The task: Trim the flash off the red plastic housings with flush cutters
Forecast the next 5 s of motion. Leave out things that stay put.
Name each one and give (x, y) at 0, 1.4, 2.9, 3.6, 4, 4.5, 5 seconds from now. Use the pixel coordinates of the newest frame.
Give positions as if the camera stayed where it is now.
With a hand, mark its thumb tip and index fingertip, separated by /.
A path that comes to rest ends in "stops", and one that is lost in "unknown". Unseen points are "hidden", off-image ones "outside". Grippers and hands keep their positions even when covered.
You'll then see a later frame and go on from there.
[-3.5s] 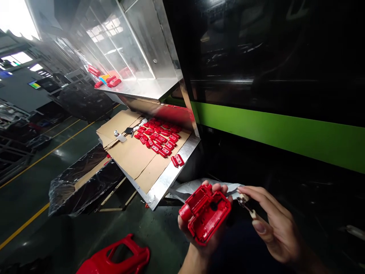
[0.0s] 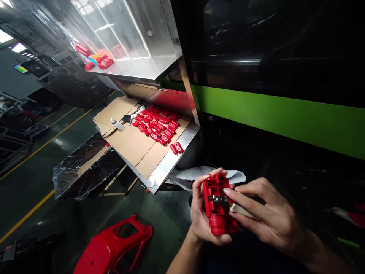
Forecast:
red plastic housing: (219, 204) (209, 193) (211, 198) (214, 198) (214, 200) stops
flush cutters with cream handles: (230, 203) (245, 197) (228, 214) (230, 216) stops
left hand: (228, 263)/(209, 179) (172, 185)/(207, 161) (185, 180)/(215, 164) (190, 179)/(218, 165) (191, 180)/(220, 168) (194, 178)/(223, 170) (195, 178)/(228, 177)
right hand: (237, 209)/(229, 191) (248, 204)/(251, 183) (231, 211)/(220, 191) (235, 212)/(224, 194) (234, 215)/(224, 196) (235, 214)/(228, 196) (237, 221)/(227, 198)

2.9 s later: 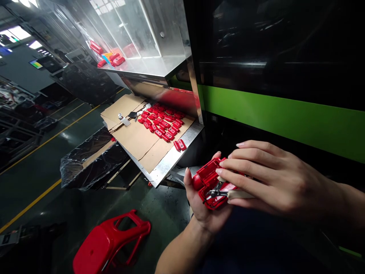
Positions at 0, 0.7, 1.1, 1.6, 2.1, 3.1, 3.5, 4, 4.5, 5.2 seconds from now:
red plastic housing: (212, 183) (214, 184) (215, 187) (216, 185) (217, 186) (216, 186) (216, 185) (220, 185) (207, 175) (215, 170)
flush cutters with cream handles: (227, 193) (229, 195) (229, 196) (231, 194) (230, 195) (230, 195) (229, 194) (232, 194) (248, 196) (223, 210)
left hand: (189, 167)/(217, 154) (193, 167)/(220, 155) (194, 168)/(222, 158) (197, 167)/(224, 159) (198, 167)/(228, 165) (196, 168)/(227, 164) (197, 167)/(228, 167) (200, 166)/(230, 157) (176, 179)/(201, 149) (212, 174)/(212, 151)
right hand: (230, 191)/(221, 173) (233, 193)/(224, 176) (232, 195)/(224, 178) (234, 194)/(227, 178) (235, 199)/(227, 180) (235, 198)/(225, 179) (234, 198)/(224, 178) (238, 198)/(233, 185) (243, 197)/(242, 178) (228, 192)/(224, 194)

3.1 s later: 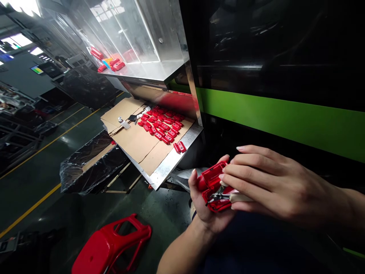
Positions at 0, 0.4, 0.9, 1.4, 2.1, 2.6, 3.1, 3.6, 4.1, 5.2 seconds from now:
red plastic housing: (215, 186) (215, 186) (219, 185) (206, 176) (214, 171) (206, 174) (207, 170) (213, 179) (199, 166) (226, 185)
flush cutters with cream handles: (228, 195) (228, 194) (230, 194) (246, 196) (223, 210) (248, 175) (229, 179) (281, 165) hidden (257, 179)
left hand: (196, 169)/(226, 165) (197, 168)/(226, 168) (200, 168)/(229, 158) (176, 181)/(199, 151) (211, 175)/(211, 153) (194, 172)/(201, 154) (196, 176)/(199, 152) (202, 185)/(203, 156) (168, 168)/(194, 147) (194, 171)/(213, 161)
right hand: (234, 198)/(223, 180) (232, 198)/(223, 179) (236, 198)/(231, 185) (241, 197)/(240, 178) (227, 192)/(223, 194) (234, 170)/(235, 171) (215, 187)/(219, 186) (247, 163)/(255, 164) unknown

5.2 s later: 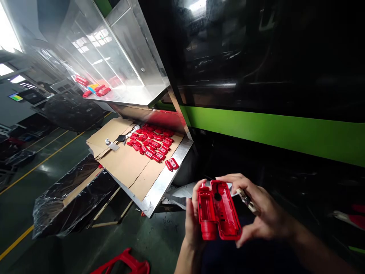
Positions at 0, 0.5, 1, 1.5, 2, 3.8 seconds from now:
flush cutters with cream handles: (246, 200) (246, 184) (227, 193) (226, 193) (227, 195) (280, 209)
left hand: (185, 197)/(204, 181) (198, 216)/(203, 180) (212, 225)/(203, 181) (211, 226)/(203, 182) (221, 226)/(203, 181) unknown
right hand: (237, 250)/(233, 196) (250, 195)/(235, 181) (225, 199)/(223, 181) (225, 197)/(221, 182) (226, 197)/(228, 194) (264, 199)/(262, 201)

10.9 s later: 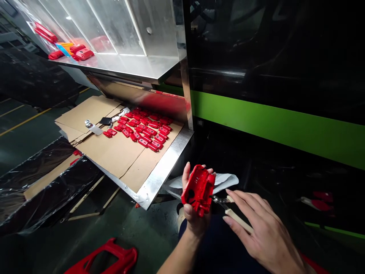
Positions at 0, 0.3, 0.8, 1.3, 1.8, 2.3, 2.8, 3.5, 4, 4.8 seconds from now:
red plastic housing: (198, 190) (199, 192) (194, 189) (196, 194) (217, 206) (222, 211) (224, 214) (225, 213) (225, 211) (227, 210)
flush cutters with cream handles: (230, 208) (231, 209) (241, 208) (243, 214) (253, 198) (228, 205) (227, 206) (227, 206) (228, 203) (256, 203)
left hand: (183, 207)/(186, 167) (185, 205)/(185, 169) (169, 186)/(190, 166) (170, 190)/(193, 170) (189, 189)/(216, 175) (198, 190)/(222, 181) (200, 190)/(228, 194) (202, 190)/(229, 190) (203, 188)/(231, 188) (206, 214)/(221, 179)
right hand: (228, 217)/(228, 193) (229, 213)/(228, 197) (238, 216)/(237, 191) (243, 224)/(239, 199) (252, 205)/(250, 182) (231, 213)/(227, 190) (229, 212)/(223, 190) (229, 212)/(224, 192) (230, 210)/(226, 191) (236, 224)/(240, 195)

